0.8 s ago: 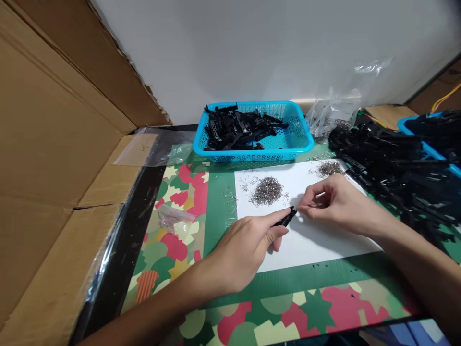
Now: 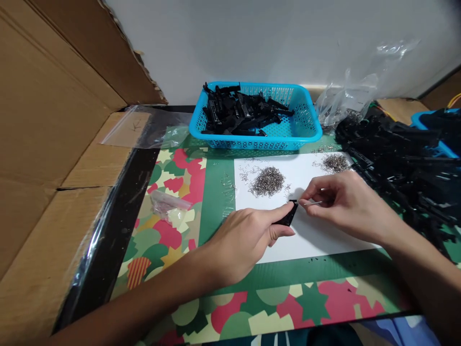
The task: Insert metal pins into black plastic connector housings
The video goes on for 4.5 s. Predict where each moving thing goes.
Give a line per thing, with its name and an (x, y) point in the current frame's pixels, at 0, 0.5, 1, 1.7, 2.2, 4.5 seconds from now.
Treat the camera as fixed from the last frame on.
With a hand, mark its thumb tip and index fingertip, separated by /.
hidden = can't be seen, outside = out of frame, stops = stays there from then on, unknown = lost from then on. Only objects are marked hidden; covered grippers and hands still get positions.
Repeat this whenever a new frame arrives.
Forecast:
thin metal rod tool: (310, 202) (308, 203) (309, 210) (332, 162) (315, 178) hidden
left hand: (283, 225)/(298, 219) (282, 225)/(297, 216) (280, 224)/(295, 217) (283, 223)/(295, 209) (281, 223)/(294, 214) (276, 212)/(283, 213)
right hand: (307, 206)/(306, 212) (305, 206)/(304, 212) (302, 209)/(308, 218) (321, 158)/(313, 176) (299, 190)/(301, 196) (438, 95)/(408, 113)

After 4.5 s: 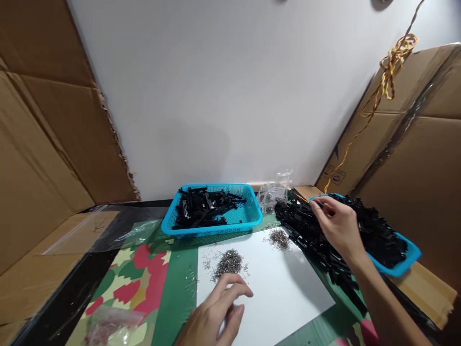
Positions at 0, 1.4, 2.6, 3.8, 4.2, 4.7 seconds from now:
black plastic connector housing: hidden (240, 282) (243, 296) (242, 296) (238, 291) (244, 269)
left hand: (244, 301)/(252, 302) (237, 286)/(236, 260) (241, 285)/(240, 292) (247, 298)/(249, 310) (242, 290)/(245, 303) (242, 285)/(243, 278)
right hand: (309, 202)/(308, 206) (247, 267)/(250, 265) (259, 291)/(253, 297) (246, 297)/(246, 273) (246, 290)/(246, 295) (253, 281)/(255, 289)

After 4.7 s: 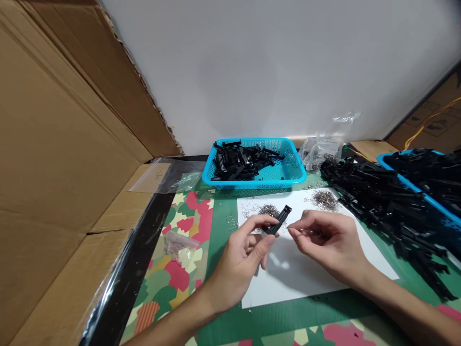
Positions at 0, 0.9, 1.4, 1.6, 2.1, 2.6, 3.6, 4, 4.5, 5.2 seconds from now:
black plastic connector housing: (279, 220) (281, 227) (283, 228) (282, 227) (284, 227) (287, 234) (289, 240) (283, 247) (285, 248) (284, 240)
thin metal rod tool: (306, 232) (305, 275) (305, 273) (304, 273) (306, 274) (312, 257) (301, 229) (297, 220) (293, 223) (304, 202)
left hand: (276, 234)/(276, 227) (287, 249)/(280, 224) (285, 248)/(281, 226) (284, 247)/(280, 225) (284, 245)/(282, 226) (279, 238)/(291, 238) (281, 251)/(278, 244) (282, 253)/(283, 249) (284, 254)/(285, 255) (272, 250)/(272, 251)
right hand: (289, 233)/(290, 240) (291, 244)/(288, 253) (290, 243)/(290, 254) (289, 241)/(292, 256) (292, 243)/(285, 249) (290, 244)/(286, 246) (302, 210)/(297, 214) (287, 229)/(291, 242) (284, 233)/(288, 245) (295, 206)/(296, 221)

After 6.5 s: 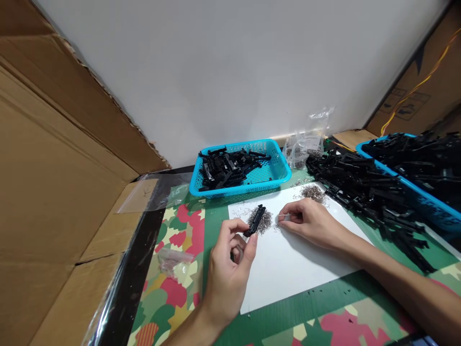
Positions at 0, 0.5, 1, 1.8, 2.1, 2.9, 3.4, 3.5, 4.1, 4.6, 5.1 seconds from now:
black plastic connector housing: (255, 221) (257, 222) (258, 220) (267, 228) (278, 234) stops
thin metal rod tool: (288, 215) hidden hidden (308, 202) (304, 207) hidden hidden hidden (293, 214) (293, 214) hidden
left hand: (252, 234)/(246, 231) (256, 235)/(251, 231) (257, 236)/(252, 232) (265, 241)/(261, 235) (275, 249)/(273, 244) (281, 252)/(279, 234) (283, 253)/(280, 233) (283, 253)/(280, 233) (281, 251)/(279, 233) (282, 254)/(280, 234) (283, 253)/(284, 240)
right hand: (283, 222)/(280, 225) (280, 224)/(278, 228) (282, 223)/(279, 228) (288, 208)/(290, 212) (285, 217)/(289, 219) (286, 222)/(286, 226) (289, 225)/(289, 230) (289, 226)/(290, 231) (286, 222)/(289, 229) (288, 224)/(289, 230) (291, 225)/(290, 232)

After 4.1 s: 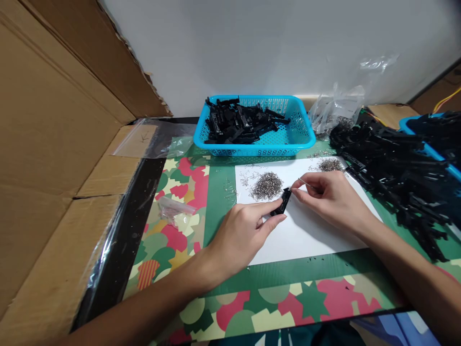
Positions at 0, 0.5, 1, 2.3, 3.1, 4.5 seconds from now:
thin metal rod tool: (303, 183) (302, 183) hidden (313, 177) (311, 177) hidden
left hand: (283, 217)/(283, 199) (284, 219)/(284, 200) (286, 219)/(287, 206) (284, 218)/(287, 205) (276, 208)/(280, 195) (276, 213)/(288, 208)
right hand: (294, 190)/(294, 197) (295, 192)/(294, 198) (298, 194)/(295, 200) (299, 188)/(299, 196) (294, 196)/(299, 201) (309, 169)/(304, 173)

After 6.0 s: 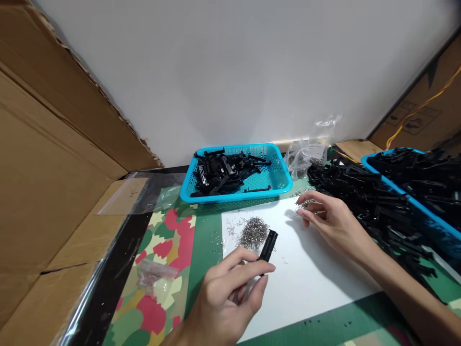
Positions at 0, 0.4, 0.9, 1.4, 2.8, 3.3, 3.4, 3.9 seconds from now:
black plastic connector housing: (267, 250) (268, 251) (269, 250) (272, 249) (276, 255) (268, 245) (268, 245) (274, 256)
thin metal rod tool: hidden hidden hidden hidden (307, 215) (308, 226) (306, 232) (304, 235)
left hand: (259, 278)/(276, 272) (261, 278)/(277, 272) (262, 276)/(278, 271) (261, 276)/(279, 273) (267, 285)/(284, 278) (261, 274)/(280, 268) (264, 273)/(279, 265) (270, 277)/(276, 252)
right hand: (295, 209)/(297, 210) (296, 208)/(307, 229) (299, 220)/(300, 220) (303, 216)/(303, 223) (303, 217)/(307, 223) (295, 235)/(299, 235) (292, 239)/(297, 240) (287, 243)/(293, 243)

